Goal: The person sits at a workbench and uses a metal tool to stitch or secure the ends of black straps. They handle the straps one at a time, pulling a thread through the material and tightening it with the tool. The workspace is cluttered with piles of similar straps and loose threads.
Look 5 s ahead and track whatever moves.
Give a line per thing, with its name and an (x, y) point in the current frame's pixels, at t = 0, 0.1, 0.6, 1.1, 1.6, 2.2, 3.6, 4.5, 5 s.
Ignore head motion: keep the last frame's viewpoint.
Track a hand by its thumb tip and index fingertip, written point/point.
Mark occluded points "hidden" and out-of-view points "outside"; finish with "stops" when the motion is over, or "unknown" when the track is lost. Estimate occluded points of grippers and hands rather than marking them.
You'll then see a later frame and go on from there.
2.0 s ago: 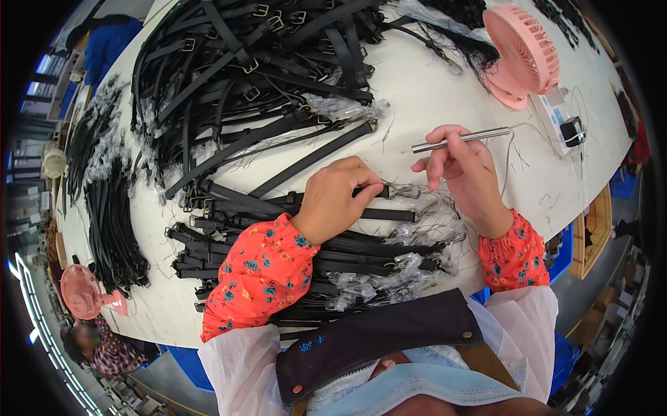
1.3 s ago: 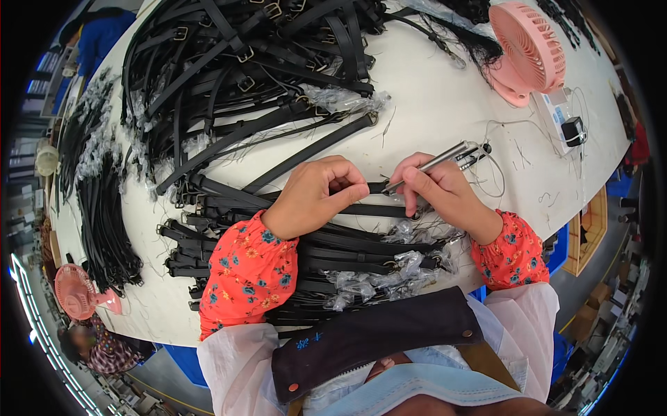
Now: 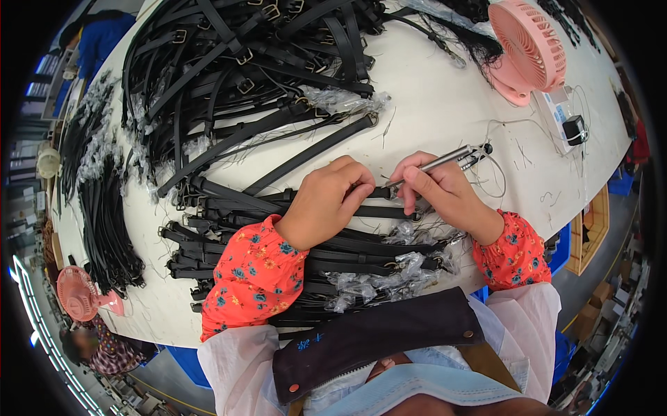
black strap with metal clasp: (292, 196) (292, 196) (289, 197) (295, 212) (295, 212) hidden hidden hidden hidden
black strap with metal clasp: (304, 157) (304, 157) (304, 157) (298, 167) (286, 199) stops
left hand: (367, 189)/(368, 185) (367, 191)/(366, 187) (361, 197)/(363, 189) (343, 165)/(348, 149) (354, 192)/(357, 174) (362, 195)/(367, 176) (353, 202)/(352, 197) (354, 201)/(358, 182) (355, 191)/(356, 187)
right hand: (406, 169)/(400, 193) (405, 168)/(400, 195) (411, 168)/(397, 181) (417, 169)/(399, 164) (409, 169)/(400, 156) (407, 168)/(393, 153) (402, 174)/(386, 183) (408, 170)/(390, 179) (407, 169)/(389, 178)

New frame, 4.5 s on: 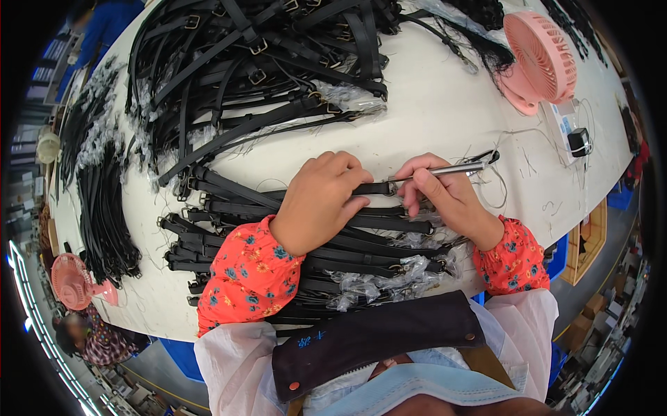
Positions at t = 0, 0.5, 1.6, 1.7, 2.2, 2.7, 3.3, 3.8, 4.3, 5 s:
silver corded pen-shaped tool: (439, 172) (438, 171) (434, 170) (433, 170) (430, 174) (434, 174) (399, 200) (395, 200) (396, 199) (404, 184)
black strap with metal clasp: (294, 193) (293, 193) (289, 195) (288, 196) (290, 195) (298, 194) (283, 199) stops
left hand: (360, 200)/(365, 181) (362, 189)/(363, 185) (360, 192)/(360, 184) (360, 192)/(361, 184) (361, 191)/(362, 185) (340, 164)/(338, 163) (330, 164)/(329, 166) (331, 165)/(329, 167) (319, 154)/(317, 159) (254, 128)/(242, 113)
right hand: (418, 171)/(398, 179) (416, 170)/(397, 178) (412, 170)/(394, 181) (412, 172)/(394, 183) (407, 176)/(392, 184) (410, 177)/(393, 184) (374, 213)/(360, 201) (373, 212)/(358, 200) (375, 211)/(359, 198) (387, 186)/(369, 177)

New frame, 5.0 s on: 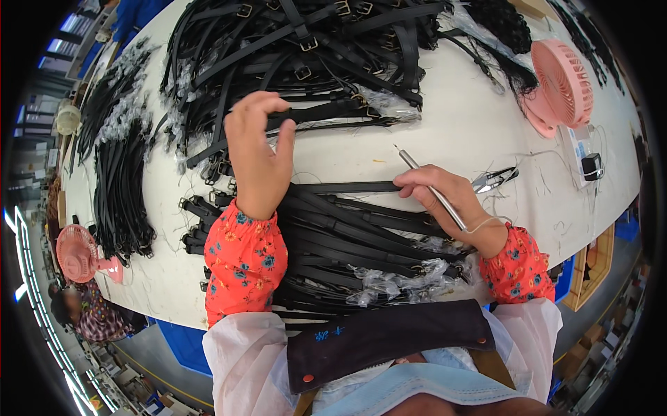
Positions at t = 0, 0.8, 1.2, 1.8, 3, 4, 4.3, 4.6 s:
silver corded pen-shaped tool: (432, 189) (446, 195) (449, 192) (463, 186) (460, 187) (463, 188) (443, 211) (439, 219)
black strap with metal clasp: (315, 188) (332, 180) (328, 189) (325, 187) (326, 186) (325, 186) (323, 219) (328, 208)
left hand: (295, 121)/(287, 104) (366, 189)/(364, 187) (403, 199)/(408, 190) (389, 193)/(388, 193) (393, 209)/(391, 204) (386, 194)/(388, 187) (373, 240)/(377, 234) (327, 131)/(333, 110)
right hand: (416, 190)/(401, 180) (434, 197)/(428, 185) (434, 192)/(429, 179) (445, 186)/(427, 192) (442, 187)/(425, 194) (442, 187)/(424, 188) (425, 213)/(412, 202) (419, 224)/(407, 214)

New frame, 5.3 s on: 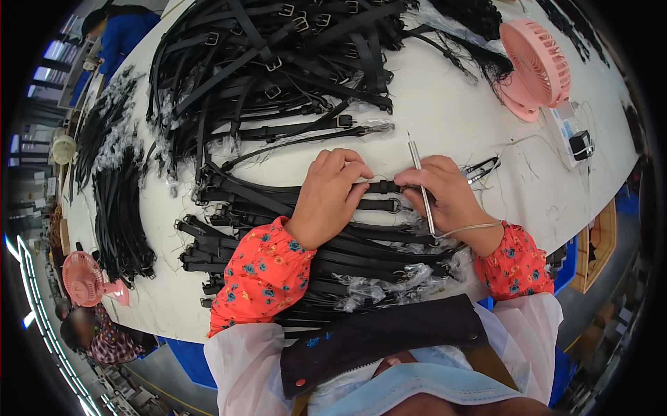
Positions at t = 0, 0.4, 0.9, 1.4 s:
silver corded pen-shaped tool: (422, 186) (423, 187) (442, 174) (438, 177)
left hand: (363, 183)/(369, 172) (381, 199)/(387, 189) (376, 186)/(374, 183) (377, 185)/(376, 180)
right hand: (409, 192)/(402, 181) (410, 195)/(402, 181) (429, 174)/(407, 180) (422, 176)/(407, 193)

